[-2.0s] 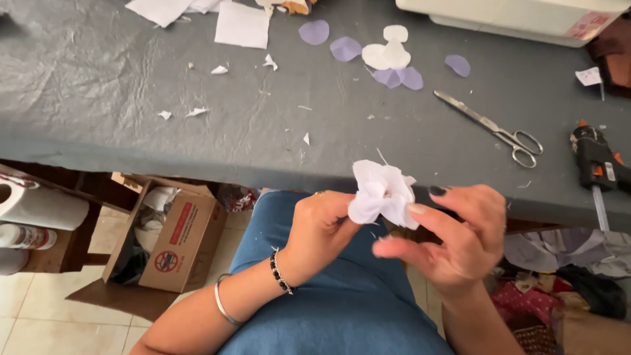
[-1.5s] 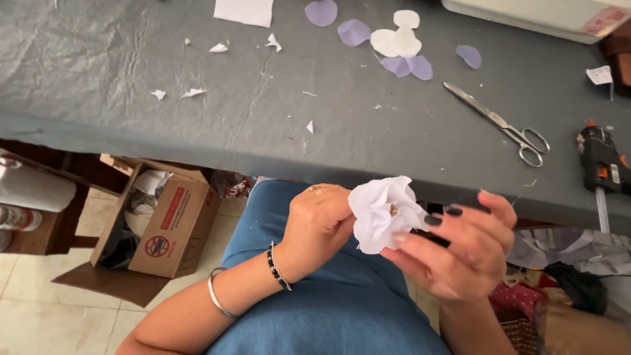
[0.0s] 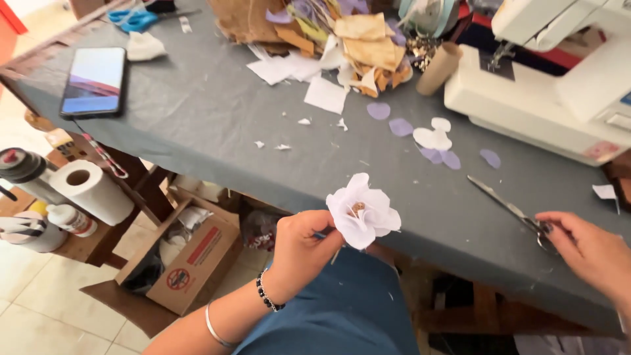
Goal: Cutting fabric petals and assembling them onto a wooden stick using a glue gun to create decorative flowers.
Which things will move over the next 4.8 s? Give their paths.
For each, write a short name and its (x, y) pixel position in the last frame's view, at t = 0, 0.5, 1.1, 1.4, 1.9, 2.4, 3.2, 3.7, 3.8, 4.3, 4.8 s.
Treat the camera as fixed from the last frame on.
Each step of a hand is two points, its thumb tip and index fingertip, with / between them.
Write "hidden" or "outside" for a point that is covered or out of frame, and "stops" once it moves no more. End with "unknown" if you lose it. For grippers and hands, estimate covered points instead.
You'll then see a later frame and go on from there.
white fabric flower on wooden stick: (361, 211) (383, 229) (432, 239) (433, 239) (431, 241) (430, 241) (429, 241) (426, 243) (421, 244) (421, 251) (423, 255)
silver metal scissors: (518, 212) (529, 206) (456, 273) (449, 276) (448, 276) (448, 274) (448, 280) (450, 283) (449, 285) (452, 297) (450, 299)
left hand: (340, 230)/(343, 237) (352, 221)/(352, 232) (402, 233)/(401, 222) (402, 233)/(401, 223) (398, 237)/(397, 227) (398, 239)/(398, 229) (395, 235)/(397, 225) (393, 229)/(390, 224) (390, 229)/(385, 223) (385, 233)/(384, 230) (386, 236)/(386, 234)
right hand: (552, 228)/(541, 218) (528, 254)/(537, 231) (438, 335)/(441, 313) (435, 334)/(416, 304) (428, 333)/(416, 305) (425, 328)/(416, 305) (422, 328)/(427, 315) (424, 335)/(433, 321) (423, 337)/(435, 326) (435, 354)/(424, 303) outside/(438, 327)

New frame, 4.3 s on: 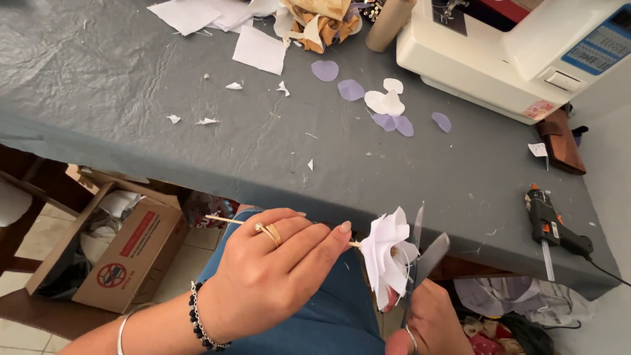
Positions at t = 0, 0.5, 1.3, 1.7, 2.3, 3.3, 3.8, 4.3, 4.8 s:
white fabric flower on wooden stick: (387, 255) (390, 260) (375, 260) (369, 259) (352, 257) (355, 252) (356, 254) (354, 253) (350, 261)
silver metal scissors: (413, 278) (411, 279) (404, 284) (403, 284) (410, 289) (398, 289) (399, 289) (398, 288) (402, 292)
left hand: (345, 236)/(343, 232) (346, 240)/(346, 237) (324, 235)/(334, 231) (322, 232)/(326, 229) (311, 225)/(309, 226) (307, 231)/(310, 228) (308, 234)/(311, 231) (307, 235)/(310, 228) (307, 230)/(306, 231)
right hand: (400, 342)/(384, 283) (396, 343)/(398, 304) (389, 338)/(391, 312) (390, 339)/(397, 312) (397, 335)/(413, 336) (394, 340)/(405, 333) (396, 340)/(406, 332) (397, 338)/(406, 332) (390, 341)/(413, 337)

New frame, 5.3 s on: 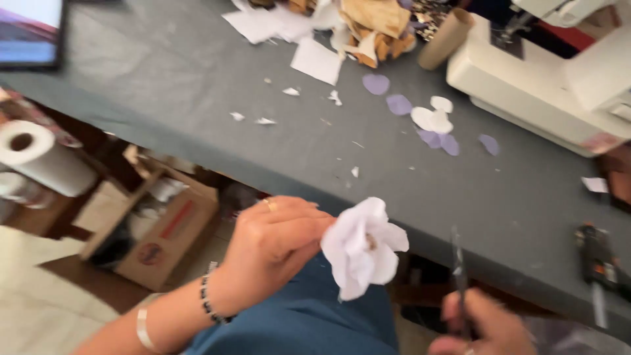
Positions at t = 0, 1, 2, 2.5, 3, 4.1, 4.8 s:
white fabric flower on wooden stick: (363, 247) (347, 230) (219, 120) (137, 82) (188, 159) (99, 142) (227, 137)
silver metal scissors: (460, 281) (493, 96) stops
left hand: (329, 232)/(336, 233) (331, 241)/(340, 237) (207, 180)/(221, 166) (149, 165)/(166, 144) (127, 171)/(142, 164) (119, 188)/(121, 178) (265, 190)/(263, 190)
right hand: (429, 351)/(449, 317) (358, 260)/(367, 242) (310, 263)/(307, 260) (313, 267)/(325, 279) (306, 275)/(315, 294) (293, 283)/(284, 281) (324, 271)/(333, 225)

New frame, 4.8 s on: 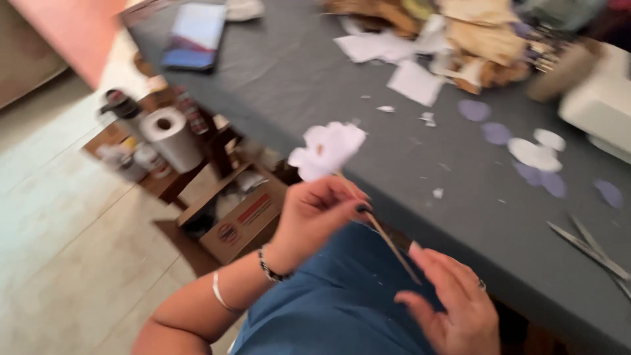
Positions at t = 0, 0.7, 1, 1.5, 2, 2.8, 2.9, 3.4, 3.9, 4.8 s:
white fabric flower on wooden stick: (327, 151) (489, 140) (472, 150) (483, 141) stops
white fabric square: (415, 82) (415, 82) (420, 82) (437, 64) (544, 57) (541, 138) (530, 143) (503, 163) (506, 91) (477, 82)
white fabric square: hidden hidden hidden hidden hidden hidden hidden hidden (528, 202) (555, 168)
left hand: (361, 205)/(359, 205) (387, 102)/(395, 105) (413, 96)/(404, 97) (419, 56)/(421, 61) (542, 30)/(543, 47) (502, 133)/(512, 138) (502, 149)/(506, 149) (496, 167)/(470, 154) (517, 100)/(475, 103) (484, 62)/(461, 84)
right hand: (401, 294)/(417, 252) (570, 219)/(570, 210) (552, 212)/(565, 190) (594, 147)/(600, 129) (539, 68)/(563, 36) (538, 159)/(574, 135) (520, 175)/(564, 154) (527, 201)/(527, 182) (576, 202)/(573, 193) (596, 145)/(605, 155)

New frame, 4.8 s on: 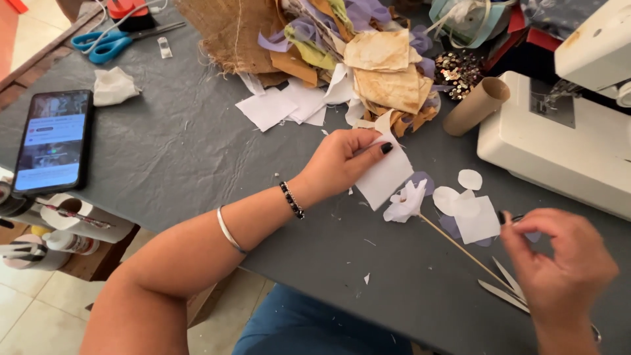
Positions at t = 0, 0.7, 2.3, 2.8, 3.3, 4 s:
white fabric square: (383, 172) (406, 234) (329, 214) stops
orange fabric piece: (294, 66) (294, 66) outside (373, 58) (351, 163) (377, 162)
bunch of purple, green and beige fabric scraps: (360, 55) (360, 55) (362, 53) (392, 115) stops
left hand: (387, 143)/(369, 166) (412, 215)/(427, 219) outside outside/(387, 3) (297, 114)/(358, 133) (373, 143)/(400, 137)
right hand: (510, 213)/(519, 226) (478, 240)/(472, 247) (458, 239)/(451, 227) (430, 96)/(457, 11) (381, 146)/(351, 96) (378, 225)/(367, 214)

